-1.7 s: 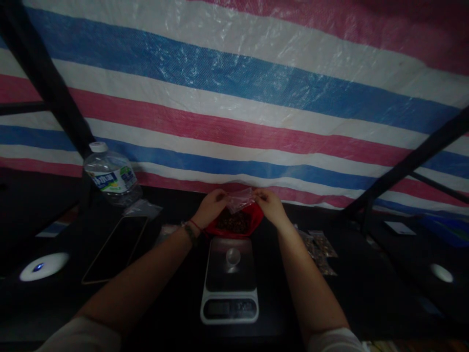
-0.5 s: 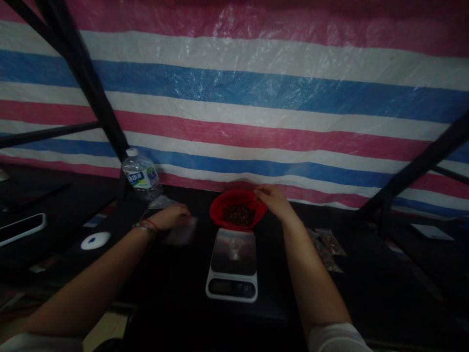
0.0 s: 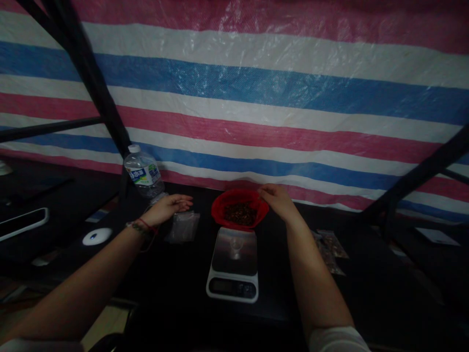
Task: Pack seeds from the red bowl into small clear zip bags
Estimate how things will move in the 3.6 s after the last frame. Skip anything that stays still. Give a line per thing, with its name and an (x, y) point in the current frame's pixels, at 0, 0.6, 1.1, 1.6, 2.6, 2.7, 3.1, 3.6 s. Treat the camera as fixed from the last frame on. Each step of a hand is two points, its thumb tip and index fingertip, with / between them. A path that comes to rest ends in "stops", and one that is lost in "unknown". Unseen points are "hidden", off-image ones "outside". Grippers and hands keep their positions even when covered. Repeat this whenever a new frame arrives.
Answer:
small clear zip bag for seeds: hidden hidden hidden (283, 218) (238, 202) (238, 202) (242, 206) (243, 204)
left hand: (189, 204)/(193, 200) (197, 231)/(201, 217) (197, 235)/(203, 218) (224, 214)/(229, 209) (241, 199)/(239, 204) (243, 200)/(240, 206) (245, 202)/(242, 211) (238, 202)/(235, 208)
right hand: (259, 192)/(257, 195) (259, 193)/(256, 196) (298, 210)/(300, 212) (287, 226)/(282, 214) (232, 206)/(239, 208) (234, 208)/(239, 210) (245, 207)/(243, 213) (250, 203)/(253, 210)

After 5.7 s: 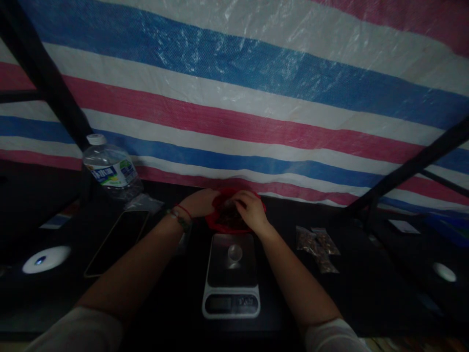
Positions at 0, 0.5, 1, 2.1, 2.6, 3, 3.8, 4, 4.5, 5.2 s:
stack of empty clear zip bags: (180, 245) (180, 245) (180, 245) (180, 245) (180, 245) (176, 256) (134, 315) (122, 321) (142, 307) (139, 306)
small clear zip bag for seeds: (228, 206) (227, 207) (229, 205) (183, 222) (177, 233) hidden hidden hidden hidden hidden
right hand: (236, 202)/(229, 203) (233, 203)/(227, 203) (238, 200)/(232, 198) (244, 198)/(242, 197) (245, 199)/(243, 199) (225, 245)/(220, 217) (173, 293)/(170, 272) (171, 288)/(166, 278) (164, 294)/(166, 269) (169, 289)/(161, 291)

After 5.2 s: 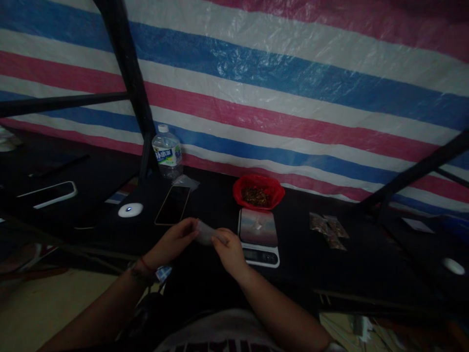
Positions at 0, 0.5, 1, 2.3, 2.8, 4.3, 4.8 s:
stack of empty clear zip bags: (206, 234) (220, 203) (230, 182) stops
small clear zip bag for seeds: (317, 223) (317, 223) hidden (260, 191) (262, 191) (261, 187) (266, 182)
left hand: (200, 232)/(202, 228) (215, 194)/(212, 196) (223, 193)/(228, 181) (269, 184)/(266, 190) (272, 186)/(268, 191) (263, 178)/(261, 183) (263, 178)/(262, 179)
right hand: (213, 237)/(208, 238) (298, 215)/(292, 208) unknown

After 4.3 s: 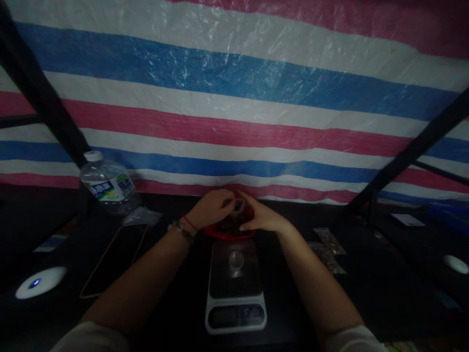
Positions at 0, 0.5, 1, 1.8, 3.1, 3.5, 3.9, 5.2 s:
small clear zip bag for seeds: (239, 208) (244, 202) (249, 202) (246, 205) (222, 204) (179, 242) (178, 247) hidden
small clear zip bag for seeds: (328, 259) (328, 259) (328, 259) (328, 259) (328, 259) (328, 259) (328, 259) (320, 252)
left hand: (235, 202)/(234, 207) (235, 202)/(236, 202) (235, 209)/(237, 209) (231, 219)/(236, 220) (212, 190)/(209, 187) (186, 235)/(186, 238) (183, 238)/(185, 235) (198, 214)/(202, 205)
right hand: (241, 228)/(234, 196) (246, 215)/(244, 211) (257, 208)/(255, 203) (254, 200)/(249, 200) (251, 203)/(249, 205) (255, 202)/(251, 204) (259, 201)/(254, 203) (317, 256)/(321, 241)

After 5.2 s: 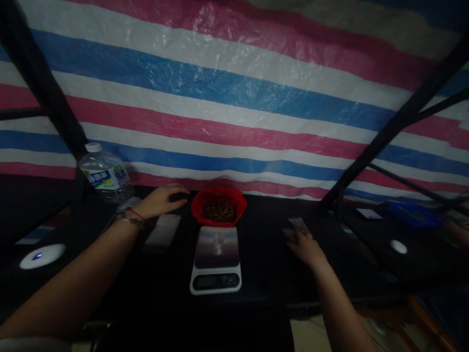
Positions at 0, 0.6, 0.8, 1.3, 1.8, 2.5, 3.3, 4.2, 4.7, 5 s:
small clear zip bag for seeds: (292, 238) (241, 198) (221, 187) (221, 199) (223, 204) (224, 197) (228, 191) (225, 196) (225, 192) (225, 192)
left hand: (187, 202)/(191, 195) (234, 195)/(232, 202) (216, 186)/(214, 193) (225, 205)/(220, 210) (221, 203)/(219, 210) (215, 191)/(214, 196) unknown
right hand: (290, 241)/(294, 230) (249, 209)/(247, 191) (229, 203)/(226, 183) (215, 212)/(222, 214) (230, 202)/(229, 210) (228, 210)/(226, 206) (235, 193)/(236, 187) (235, 191)/(231, 190) stops

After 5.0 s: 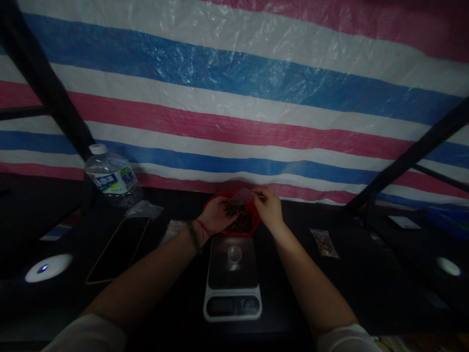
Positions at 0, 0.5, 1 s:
left hand: (231, 200)/(236, 196) (230, 198)/(234, 195) (240, 205)/(240, 201)

